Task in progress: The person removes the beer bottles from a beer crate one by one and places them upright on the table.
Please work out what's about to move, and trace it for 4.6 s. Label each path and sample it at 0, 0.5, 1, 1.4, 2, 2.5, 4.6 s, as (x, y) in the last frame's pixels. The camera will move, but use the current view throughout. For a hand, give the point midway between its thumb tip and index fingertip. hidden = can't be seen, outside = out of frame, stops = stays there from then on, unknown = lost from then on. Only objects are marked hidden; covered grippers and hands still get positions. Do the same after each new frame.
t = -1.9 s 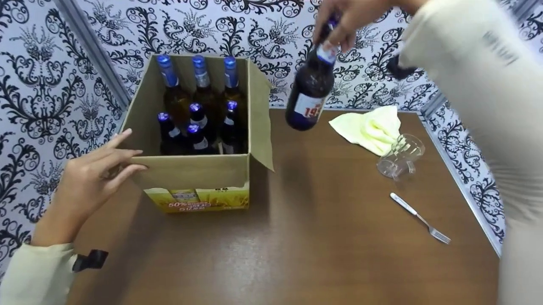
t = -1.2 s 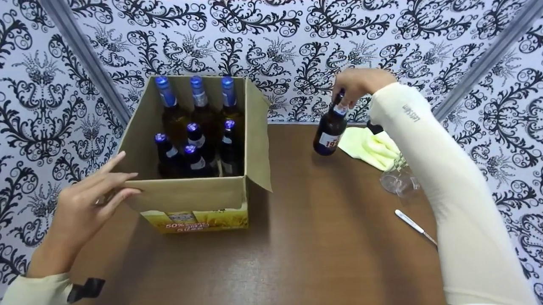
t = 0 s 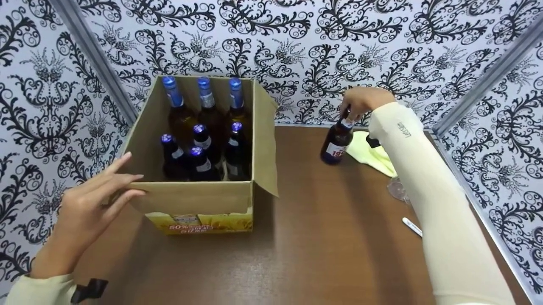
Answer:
dark beer bottle with purple cap: (338, 141) (309, 163) stops
right hand: (349, 124) (327, 110) (269, 95) (230, 118) (235, 146) (236, 145) unknown

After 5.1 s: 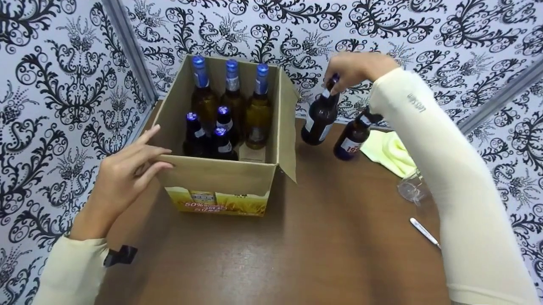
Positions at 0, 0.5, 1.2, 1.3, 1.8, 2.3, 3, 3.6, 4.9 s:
dark beer bottle with purple cap: hidden (319, 126) (317, 131) (317, 131) (310, 143) stops
dark beer bottle with purple cap: (223, 147) (223, 147) (223, 147) (223, 147) (223, 147) (223, 147) (223, 147) (222, 148) (228, 126)

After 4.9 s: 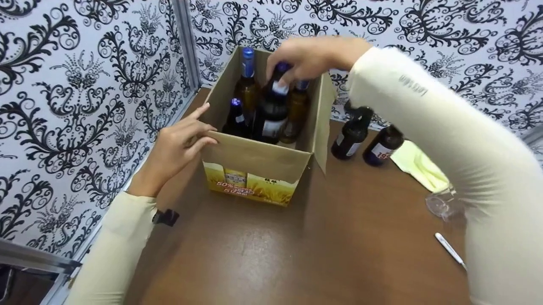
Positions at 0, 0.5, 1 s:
dark beer bottle with purple cap: (271, 112) (317, 66) hidden
right hand: (276, 87) (327, 26) unknown

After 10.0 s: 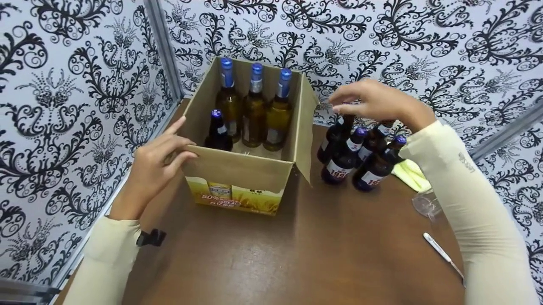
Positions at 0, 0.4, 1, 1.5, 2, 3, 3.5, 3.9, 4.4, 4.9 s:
dark beer bottle with purple cap: (218, 134) (218, 134) (218, 134) (217, 133) (217, 135) (242, 112) (301, 136) (347, 154) (402, 176) (389, 192)
right hand: (332, 110) (289, 98) (231, 122) (217, 125) (215, 137) (245, 94) unknown

